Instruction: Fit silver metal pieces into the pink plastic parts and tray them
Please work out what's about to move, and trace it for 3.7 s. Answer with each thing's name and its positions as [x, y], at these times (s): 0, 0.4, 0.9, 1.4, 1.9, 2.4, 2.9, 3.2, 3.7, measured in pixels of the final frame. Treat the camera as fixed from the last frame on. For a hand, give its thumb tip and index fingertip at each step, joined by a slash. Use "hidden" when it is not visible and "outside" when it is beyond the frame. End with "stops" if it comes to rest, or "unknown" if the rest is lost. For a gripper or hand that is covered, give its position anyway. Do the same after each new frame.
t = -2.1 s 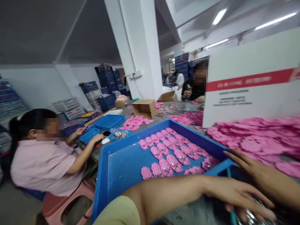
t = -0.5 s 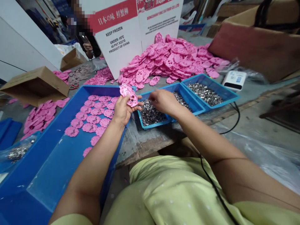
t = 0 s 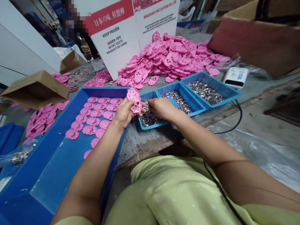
pink plastic part: [135, 101] [135, 98] [134, 98] [137, 95] [135, 100] [135, 100] [134, 100] stops
small silver metal piece: [147, 102] [147, 102] [143, 104] [146, 98] [142, 100] [141, 101] [140, 102] stops
left hand: [137, 99]/[137, 98] [147, 107]/[139, 98] [148, 104]/[136, 97] [139, 96]/[137, 85] [144, 108]/[133, 93] [146, 108]/[135, 94] [146, 108]/[134, 94] [145, 108]/[133, 94] [144, 106]/[132, 92]
right hand: [151, 108]/[149, 109] [143, 102]/[151, 103] [141, 103]/[146, 106] [145, 100]/[148, 101] [141, 100]/[145, 103] [140, 99]/[144, 104] [139, 100]/[145, 105] [138, 101]/[143, 103] [137, 99]/[141, 101]

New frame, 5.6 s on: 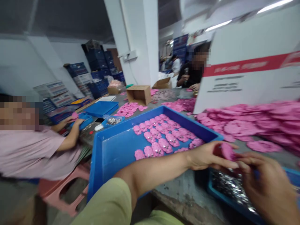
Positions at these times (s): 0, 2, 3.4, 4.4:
pink plastic part: [227, 152] [219, 146] [237, 148] [236, 148]
left hand: [244, 173]/[240, 152] [239, 155]/[232, 147] [249, 149]/[238, 142] [242, 140]/[234, 139]
right hand: [236, 162]/[237, 161] [231, 151]/[223, 154] [245, 159]/[249, 164] [257, 153]/[255, 158]

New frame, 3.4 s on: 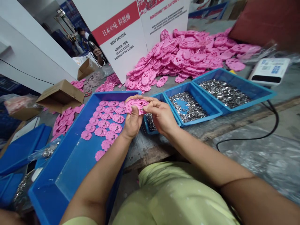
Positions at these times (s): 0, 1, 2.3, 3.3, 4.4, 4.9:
pink plastic part: [135, 106] [137, 106] [145, 113] [139, 108] [146, 107] [149, 107]
small silver metal piece: [142, 109] [142, 108] [146, 118] hidden hidden hidden
small silver metal piece: hidden hidden [181, 102] [148, 110] [151, 106] [153, 108]
left hand: [134, 105]/[136, 100] [131, 99]/[136, 98] [139, 97]/[150, 107] [153, 111]/[143, 106] [153, 116]/[149, 100] [155, 115]/[154, 101]
right hand: [143, 109]/[147, 111] [147, 100]/[150, 102] [181, 101]/[181, 101] [149, 112]/[149, 114] [151, 107]/[154, 108] [153, 109]/[155, 111]

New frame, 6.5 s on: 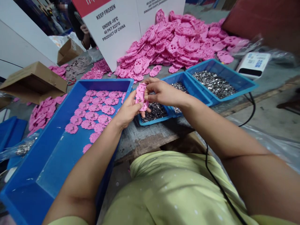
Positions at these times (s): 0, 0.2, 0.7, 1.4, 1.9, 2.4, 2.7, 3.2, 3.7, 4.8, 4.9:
pink plastic part: [141, 97] [140, 97] [139, 98] [135, 100] [135, 101] [135, 102] [136, 101] [135, 94] stops
small silver metal piece: hidden hidden hidden hidden hidden [199, 74] [177, 77] [144, 92] [142, 94] [140, 96] [140, 96]
left hand: [149, 107]/[147, 87] [147, 107]/[144, 92] [146, 102]/[141, 95] [142, 103]/[138, 97] [141, 104]/[138, 97] [141, 105]/[139, 97] [142, 105]/[140, 98] [142, 107]/[139, 91] [143, 106]/[139, 87] [144, 106]/[137, 81] [144, 107]/[138, 83]
right hand: [145, 99]/[146, 99] [143, 100]/[145, 99] [199, 69]/[197, 69] [199, 79]/[195, 83] [196, 78]/[193, 81] [200, 74]/[198, 76] [179, 72]/[184, 74] [141, 92]/[150, 95] [139, 92]/[145, 95] [138, 95]/[144, 97] [138, 96]/[144, 97]

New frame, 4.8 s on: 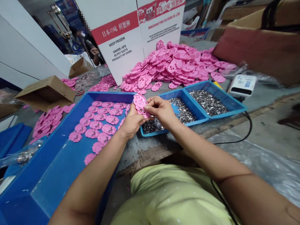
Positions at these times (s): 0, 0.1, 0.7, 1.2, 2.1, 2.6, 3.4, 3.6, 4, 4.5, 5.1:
small silver metal piece: hidden hidden hidden hidden hidden hidden [203, 93] [202, 92] [204, 90] [162, 109] [150, 111]
left hand: [148, 117]/[143, 96] [148, 118]/[143, 97] [148, 117]/[144, 100] [148, 112]/[142, 106] [148, 113]/[143, 106] [148, 113]/[142, 107] [148, 114]/[142, 107] [148, 114]/[142, 107] [148, 114]/[142, 106] [154, 113]/[143, 104] [154, 108]/[140, 104]
right hand: [143, 108]/[148, 109] [143, 108]/[148, 109] [149, 102]/[153, 102] [202, 101]/[202, 102] [199, 101]/[197, 98] [203, 96]/[199, 94] [202, 94]/[202, 93] [201, 93]/[203, 93] [205, 92]/[204, 92] [161, 110]/[164, 106] [152, 113]/[153, 112]

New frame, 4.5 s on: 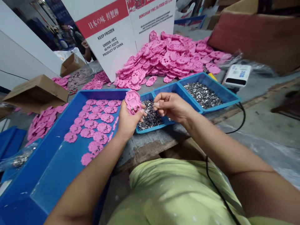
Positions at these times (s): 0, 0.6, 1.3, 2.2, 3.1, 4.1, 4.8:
pink plastic part: [134, 103] [130, 102] [132, 101] [128, 99] [127, 98] [121, 100] [64, 156]
small silver metal piece: [154, 105] [142, 108] [138, 104] [135, 103] [135, 102] hidden hidden
left hand: [146, 110]/[135, 101] [146, 105]/[132, 102] [116, 96]/[139, 92] [113, 98]/[137, 84] [112, 100]/[136, 87] [127, 104]/[121, 98] [60, 150]/[62, 153]
right hand: [154, 107]/[157, 102] [143, 111]/[145, 108] [138, 106]/[143, 109] [135, 103]/[139, 107] [134, 102]/[138, 106] [140, 114]/[142, 112] [140, 119]/[141, 118]

